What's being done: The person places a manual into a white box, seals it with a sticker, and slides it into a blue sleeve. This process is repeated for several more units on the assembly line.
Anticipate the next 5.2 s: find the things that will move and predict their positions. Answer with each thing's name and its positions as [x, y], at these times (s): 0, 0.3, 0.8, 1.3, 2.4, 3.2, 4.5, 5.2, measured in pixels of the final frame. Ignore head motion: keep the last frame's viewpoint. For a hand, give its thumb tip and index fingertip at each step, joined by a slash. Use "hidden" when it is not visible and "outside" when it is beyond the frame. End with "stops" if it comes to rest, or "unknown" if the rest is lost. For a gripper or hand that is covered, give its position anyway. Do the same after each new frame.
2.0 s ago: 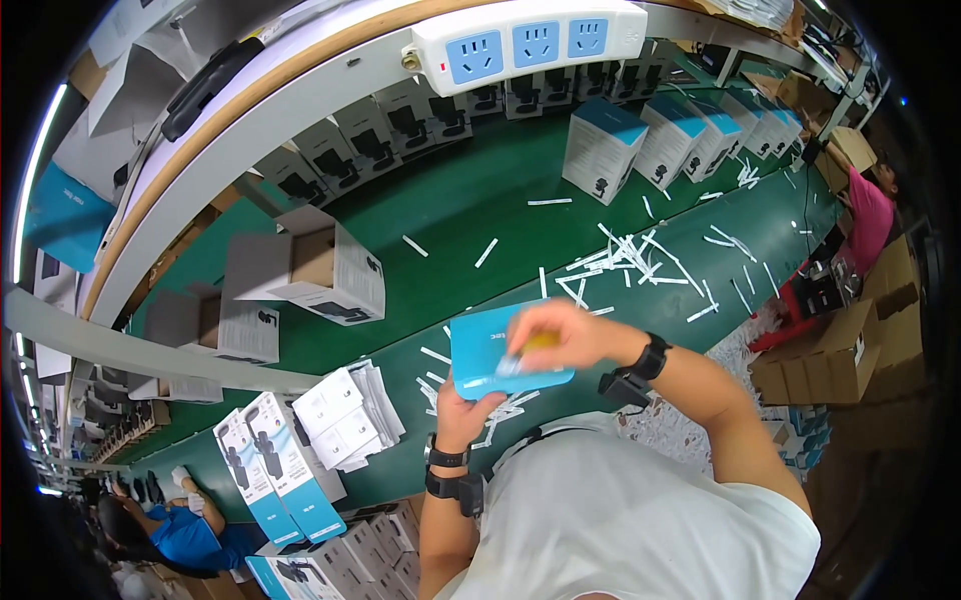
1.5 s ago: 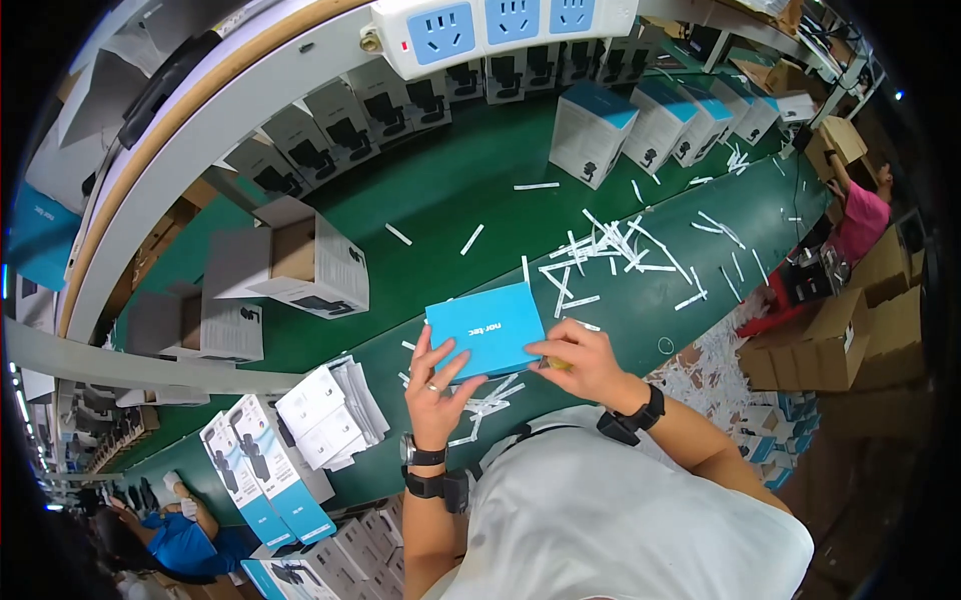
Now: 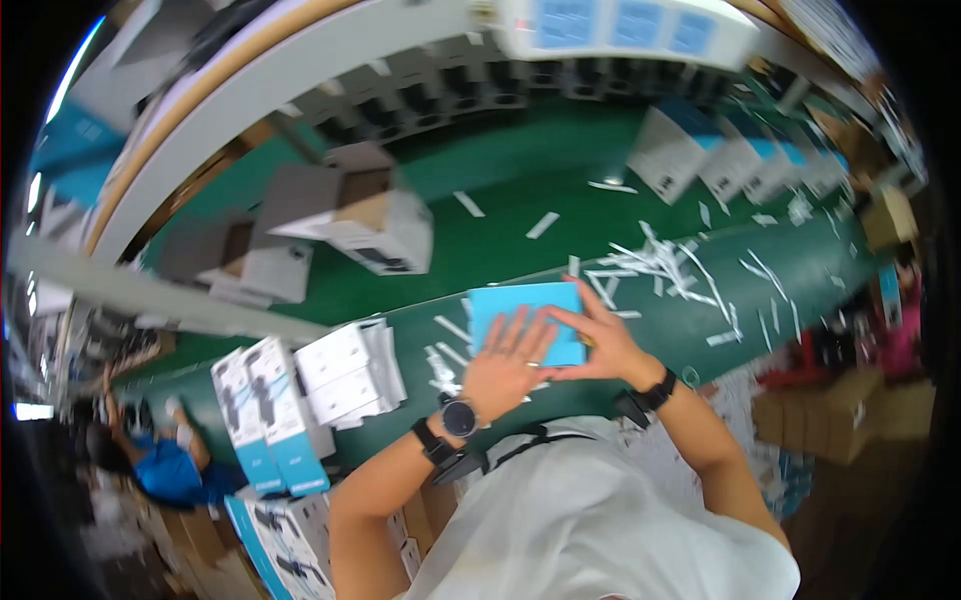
white product box with blue lid: [526, 324] [533, 324] [581, 194] [638, 180] stops
white product box with blue lid: [372, 220] [372, 220] [386, 210] [555, 272] [507, 318] [495, 326] [486, 317] [484, 337]
small yellow pick tool: hidden hidden hidden hidden [597, 355] hidden [443, 327] [504, 335]
folded white paper manual: hidden hidden hidden [323, 378] [298, 349] hidden hidden hidden
left hand: [552, 374]/[557, 325] [539, 367]/[514, 288] [384, 240]/[387, 220] [498, 339]/[498, 320] [306, 371]/[300, 383] [493, 363]/[460, 324] [520, 380]/[513, 350] [496, 372]/[488, 347]
right hand: [560, 373]/[556, 312] [569, 366]/[563, 309] [613, 197]/[626, 166] [591, 261]/[597, 239] [574, 360]/[573, 343] [547, 364]/[531, 336] [430, 329]/[436, 307] [487, 351]/[494, 339]

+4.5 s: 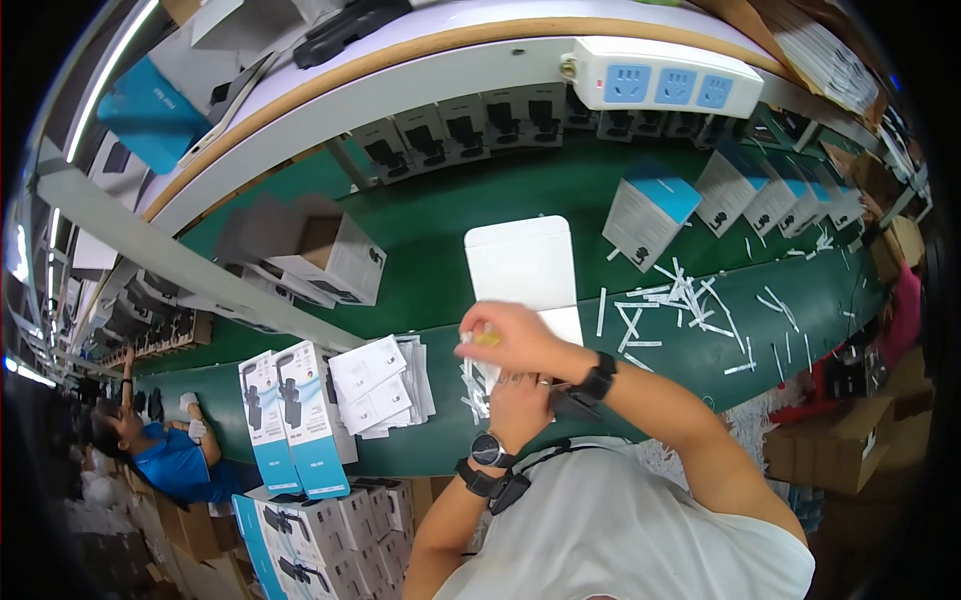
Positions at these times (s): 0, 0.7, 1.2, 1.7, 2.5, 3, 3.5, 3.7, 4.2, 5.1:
white product box with blue lid: [527, 333] [530, 346] [542, 351] [527, 339] [527, 336] [527, 338] [589, 213] [616, 208] stops
white product box with blue lid: [336, 258] [336, 258] [336, 258] [336, 258] [336, 258] [336, 258] [360, 241] [374, 246] [562, 309] [550, 308]
small yellow pick tool: [486, 339] [548, 347] [572, 361] [593, 373] [578, 393] hidden hidden hidden hidden hidden
left hand: [553, 399]/[549, 369] [534, 385]/[528, 361] [544, 382]/[527, 347] [516, 385]/[508, 354] [537, 389]/[535, 350] [530, 384]/[512, 315] [414, 248]/[400, 235] [384, 237]/[381, 235] [538, 353]/[545, 340] [388, 365]/[379, 368]
right hand: [474, 340]/[481, 320] [531, 361]/[538, 350] [593, 339]/[590, 337] [574, 374]/[572, 351] [570, 390]/[560, 374] [561, 382]/[553, 316] [615, 216]/[637, 190] [650, 217]/[653, 214] [667, 342]/[668, 344] [632, 382]/[633, 386]

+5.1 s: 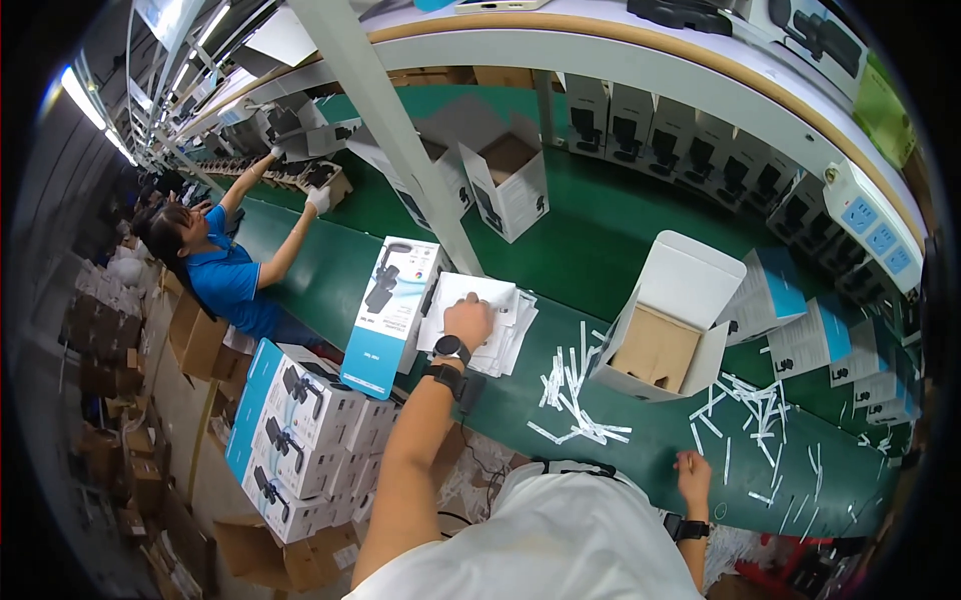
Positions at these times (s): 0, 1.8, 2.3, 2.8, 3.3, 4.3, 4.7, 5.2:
white product box with blue lid: [658, 346] [638, 333] [643, 339] [645, 338] [653, 338] stops
small yellow pick tool: hidden [673, 398] [704, 358] [715, 340] [725, 321] [733, 363] [680, 405] [679, 394]
left hand: [496, 310]/[486, 307] [635, 378]/[648, 334] [640, 390]/[663, 355] [637, 393]/[644, 376] [639, 396]/[662, 356] [628, 376]/[615, 311] [621, 379]/[635, 342] [628, 392]/[654, 350]
right hand: [683, 455]/[680, 459] [669, 390]/[665, 369] [694, 348]/[703, 353] [611, 320]/[628, 312] [745, 268]/[700, 290] [749, 343]/[730, 358] [664, 394]/[677, 370] [654, 405]/[663, 382]

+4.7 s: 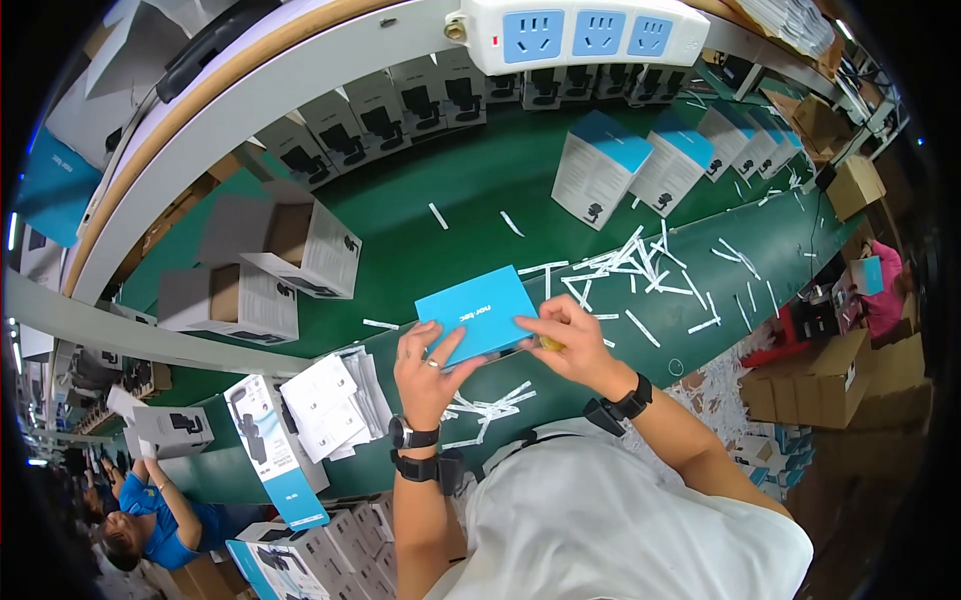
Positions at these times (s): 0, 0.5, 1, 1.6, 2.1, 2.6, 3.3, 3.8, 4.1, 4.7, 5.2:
white product box with blue lid: [478, 316] [473, 313] [483, 297] [566, 193] [610, 172] stops
white product box with blue lid: [308, 247] [308, 247] [308, 247] [338, 248] [359, 263] [532, 309] [518, 319] stops
small yellow pick tool: [550, 343] [540, 334] [531, 325] hidden hidden hidden [623, 327] [620, 327] [619, 327] [585, 293] [588, 297]
folded white paper manual: hidden hidden hidden hidden hidden [310, 393] [316, 378] [453, 343] hidden hidden hidden
left hand: [478, 362]/[459, 327] [494, 367]/[483, 319] [494, 367]/[484, 320] [363, 271]/[343, 225] [384, 301]/[374, 258] [460, 389]/[448, 382] [336, 378]/[332, 379] [445, 359]/[432, 341] [471, 347]/[442, 313] [540, 364]/[531, 321] [541, 365]/[533, 322]
right hand: [526, 345]/[519, 319] [530, 356]/[517, 335] [511, 361]/[493, 302] [529, 247]/[544, 194] [559, 258]/[585, 221] [572, 323]/[574, 304] [604, 327]/[597, 309] [595, 325]/[586, 315] [598, 326]/[589, 312] [573, 288]/[581, 285] [574, 291]/[584, 288]

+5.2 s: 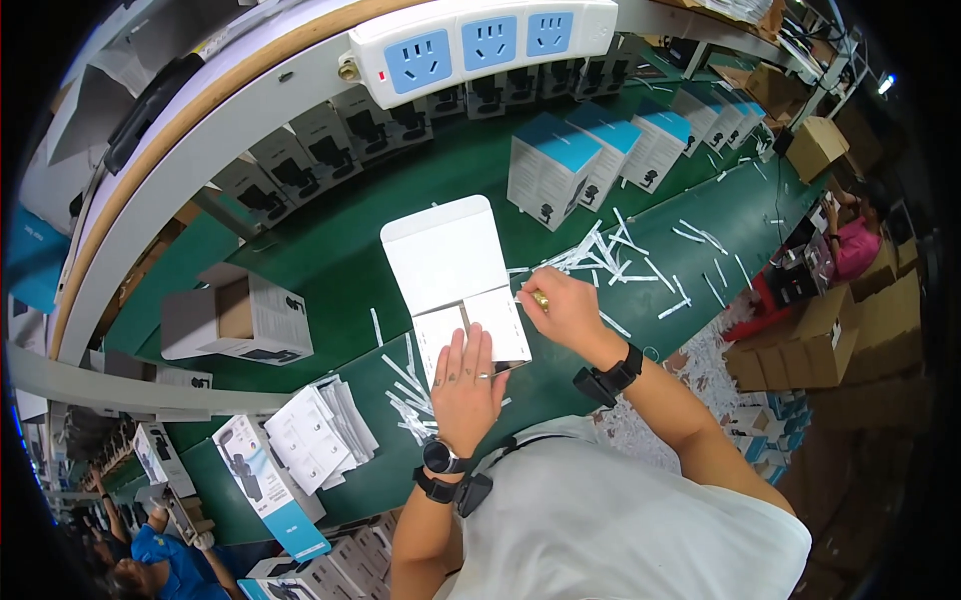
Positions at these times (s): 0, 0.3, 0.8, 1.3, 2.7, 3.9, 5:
white product box with blue lid: [470, 327] [465, 324] [464, 320] [481, 339] [473, 334] [478, 328] [539, 168]
white product box with blue lid: [255, 319] [255, 319] [255, 319] [255, 319] [255, 319] [255, 319] [323, 290]
small yellow pick tool: [539, 300] [519, 308] [429, 331] hidden [541, 366] hidden [571, 279]
right hand: [524, 296]/[533, 292] [496, 308]/[508, 304] [415, 332]/[425, 313] [485, 305]/[486, 321] [526, 367]/[514, 343] [496, 375]/[474, 316] [553, 270]/[550, 265]

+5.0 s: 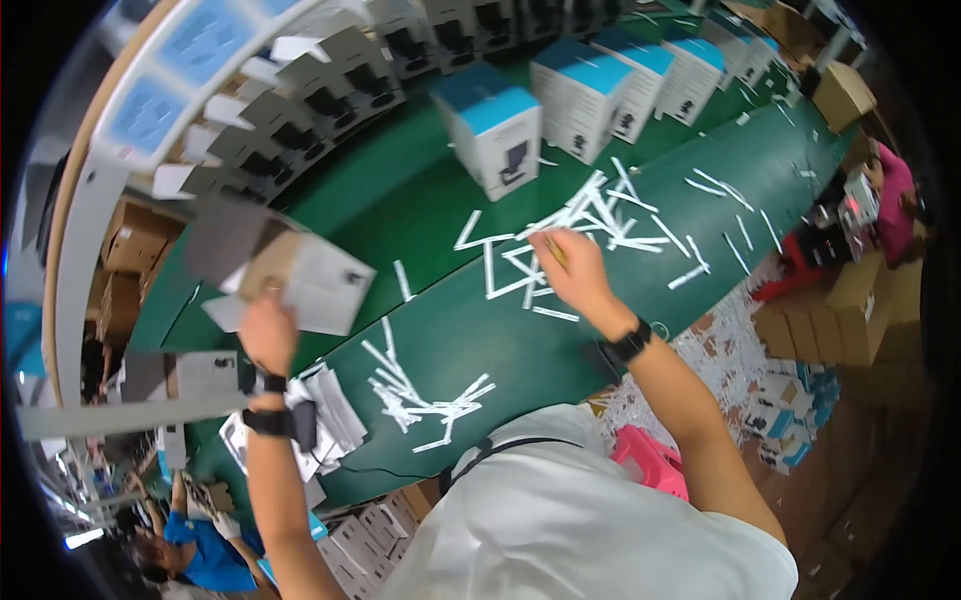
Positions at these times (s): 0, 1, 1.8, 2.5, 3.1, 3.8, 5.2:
white product box with blue lid: [300, 280] [496, 303] [484, 320] [463, 329] [461, 324] [455, 298] [440, 339]
small yellow pick tool: [557, 252] [572, 327] [552, 341] [531, 355] [498, 328] hidden [528, 221]
folded white paper manual: hidden [295, 416] [368, 398] hidden hidden hidden hidden
left hand: [291, 308]/[281, 277] [319, 455]/[316, 444] [386, 407]/[354, 391] [490, 390]/[471, 349] [492, 385]/[472, 347] [477, 387]/[477, 367] [466, 399]/[458, 362]
right hand: [535, 242]/[533, 236] [548, 337]/[540, 319] [549, 340]/[545, 339] [515, 356]/[502, 346] [472, 329]/[483, 322] [386, 366]/[391, 349] [537, 157]/[491, 196]

